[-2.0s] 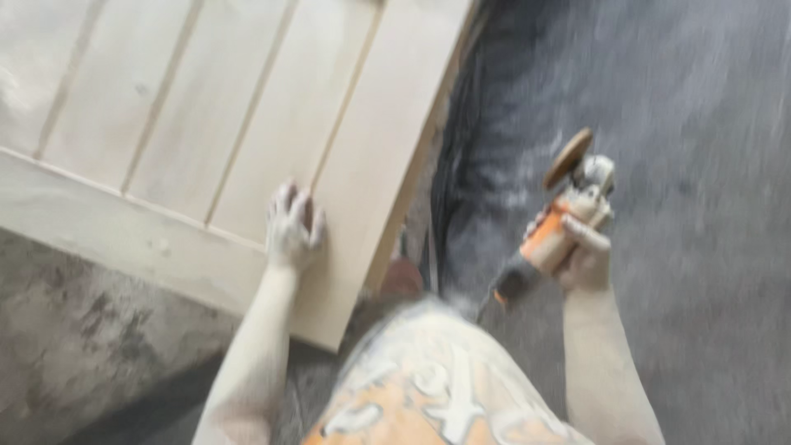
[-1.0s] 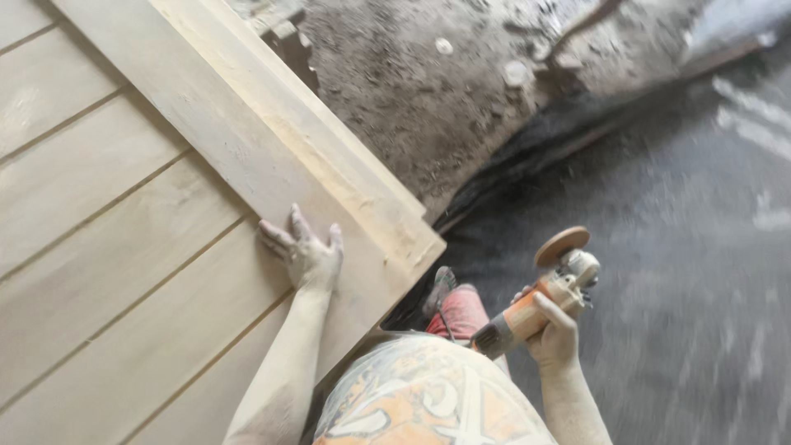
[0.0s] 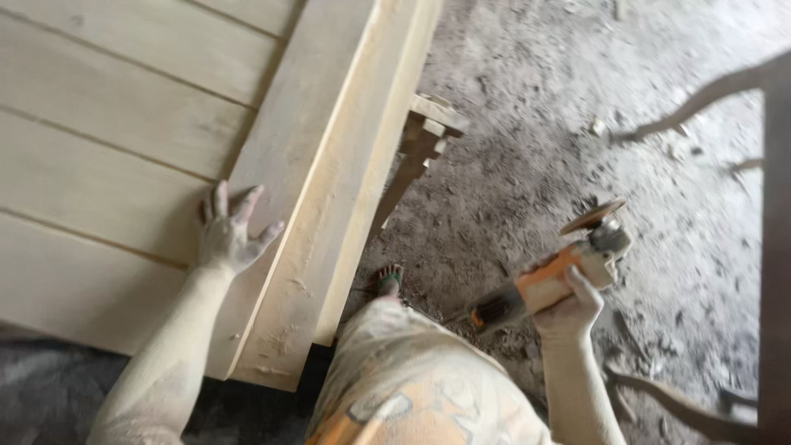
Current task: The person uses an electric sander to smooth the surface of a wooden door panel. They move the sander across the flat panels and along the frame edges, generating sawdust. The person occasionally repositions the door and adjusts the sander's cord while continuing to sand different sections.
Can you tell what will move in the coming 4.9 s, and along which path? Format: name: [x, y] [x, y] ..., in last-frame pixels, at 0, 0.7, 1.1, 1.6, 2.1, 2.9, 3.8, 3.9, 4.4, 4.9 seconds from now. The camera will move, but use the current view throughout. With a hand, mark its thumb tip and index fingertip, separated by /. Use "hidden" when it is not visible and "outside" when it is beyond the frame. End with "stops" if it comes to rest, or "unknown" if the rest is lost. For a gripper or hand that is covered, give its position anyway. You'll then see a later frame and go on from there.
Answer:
orange and black electric sander: [556, 274] [372, 78] [321, 69] [325, 30] outside [266, 51] [255, 84] [261, 87] [231, 132] [224, 147]
black power cord: [451, 321] [366, 147] [352, 137] [343, 119] [347, 142] [320, 206] [304, 169] stops
left hand: [280, 227]/[259, 187] [281, 155]/[255, 142] [278, 162]/[250, 159] [269, 158]/[246, 156] [343, 177]/[348, 180] [253, 325]/[258, 324] [206, 261]/[213, 262] stops
right hand: [563, 269]/[562, 245] [368, 73]/[361, 72] [314, 53]/[301, 64] [320, 4]/[305, 18] outside [278, 64]/[274, 60] [268, 97]/[258, 92] [272, 104]/[263, 98] [244, 144]/[233, 136] [240, 155]/[229, 145]

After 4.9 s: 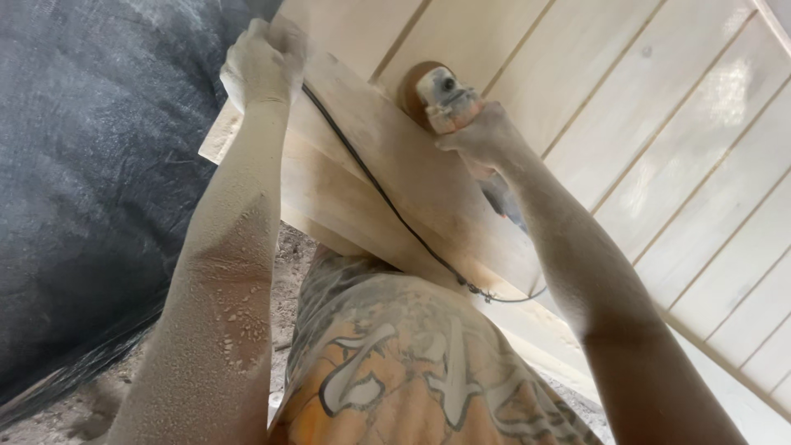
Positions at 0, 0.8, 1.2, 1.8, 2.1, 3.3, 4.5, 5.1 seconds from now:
orange and black electric sander: [461, 126] [445, 122] [460, 116] [502, 135] [517, 185] [554, 224] [597, 163] [583, 177]
black power cord: [398, 218] [397, 217] [395, 214] [403, 225] [400, 223] [406, 229] stops
right hand: [443, 149]/[463, 131] [422, 139]/[439, 127] [431, 132]/[446, 117] [475, 149]/[486, 137] [493, 193]/[510, 176] [524, 229]/[539, 220] [567, 171]/[577, 167] [553, 187]/[564, 182]

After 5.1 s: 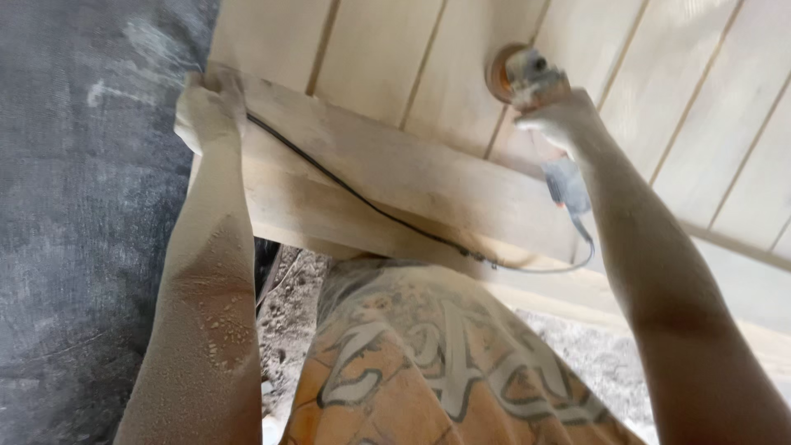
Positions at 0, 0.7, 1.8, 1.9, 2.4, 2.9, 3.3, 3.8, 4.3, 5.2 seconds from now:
orange and black electric sander: [548, 114] [507, 117] [498, 154] [482, 144] [515, 130] [481, 133] outside outside [534, 112] [537, 113]
black power cord: [395, 220] [395, 219] [391, 218] [387, 217] [398, 222] [390, 224] [420, 235] [447, 200] [408, 217] [402, 224]
right hand: [518, 134]/[532, 125] [478, 129]/[487, 118] [476, 174]/[497, 156] [460, 165]/[475, 148] [491, 145]/[510, 128] [467, 146]/[476, 125] outside outside [511, 126]/[517, 109] [508, 124]/[516, 114]

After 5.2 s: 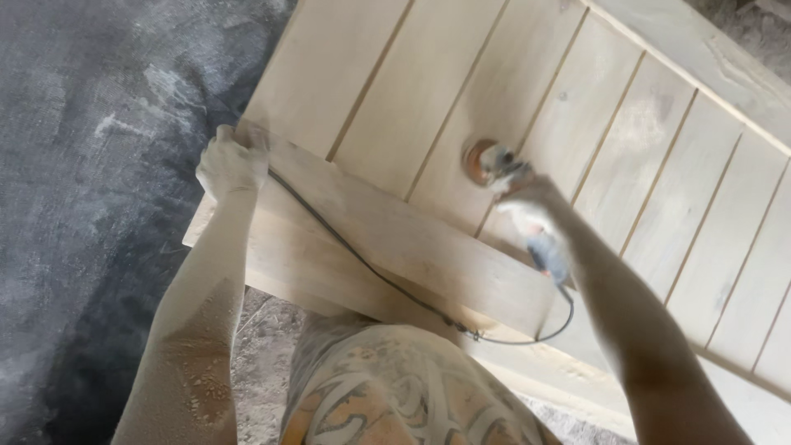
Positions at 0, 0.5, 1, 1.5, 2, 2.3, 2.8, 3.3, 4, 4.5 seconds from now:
orange and black electric sander: [522, 204] [540, 165] [539, 211] [483, 227] [482, 205] [456, 176] [509, 30] [556, 68] [547, 92] [549, 150]
black power cord: [395, 287] [409, 285] [404, 292] [391, 284] [407, 294] [405, 291] [432, 269] [434, 262] [446, 277] [445, 259]
right hand: [497, 210]/[503, 202] [513, 171]/[518, 164] [516, 212]/[525, 203] [464, 239]/[473, 226] [458, 220]/[458, 210] [441, 194]/[447, 176] [478, 17]/[484, 8] [502, 71]/[512, 61] [483, 73]/[485, 52] unknown

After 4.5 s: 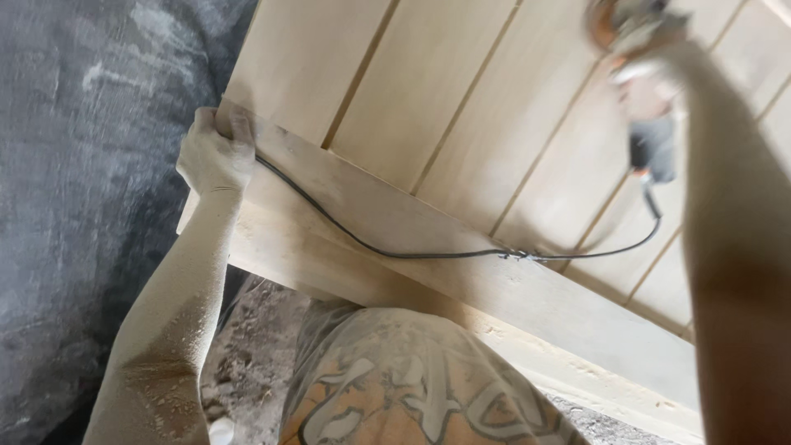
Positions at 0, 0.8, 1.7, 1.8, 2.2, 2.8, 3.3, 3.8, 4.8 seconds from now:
orange and black electric sander: [587, 139] [574, 258] [589, 302] [572, 289] [576, 233] [609, 306] [586, 281] [577, 270] [649, 276]
black power cord: [451, 256] [430, 258] [389, 369] [385, 351] [412, 280] [479, 305] [476, 299] [477, 302] [539, 321]
left hand: [240, 107]/[223, 123] [404, 279]/[421, 252] [347, 345]/[352, 343] [344, 322]/[349, 321] [400, 266]/[403, 269] [464, 274]/[447, 282] [452, 266]/[445, 274] [453, 269]/[448, 269] [513, 288]/[513, 280]

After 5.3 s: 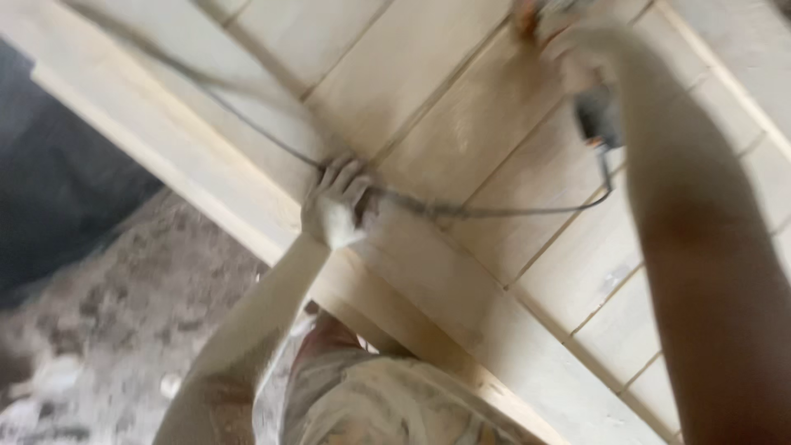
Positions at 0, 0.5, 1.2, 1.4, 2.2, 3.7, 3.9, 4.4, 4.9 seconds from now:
orange and black electric sander: [575, 62] [513, 118] [428, 197] [420, 188] [420, 193] [467, 250] [440, 211] [492, 148] [497, 278]
black power cord: [395, 198] [387, 218] [357, 250] [354, 252] [360, 246] [366, 251] [366, 251] [363, 243] [372, 248]
left hand: [370, 200]/[368, 177] [364, 195]/[347, 209] [339, 202]/[337, 208] [340, 201]/[337, 207] [346, 198]/[339, 203] stops

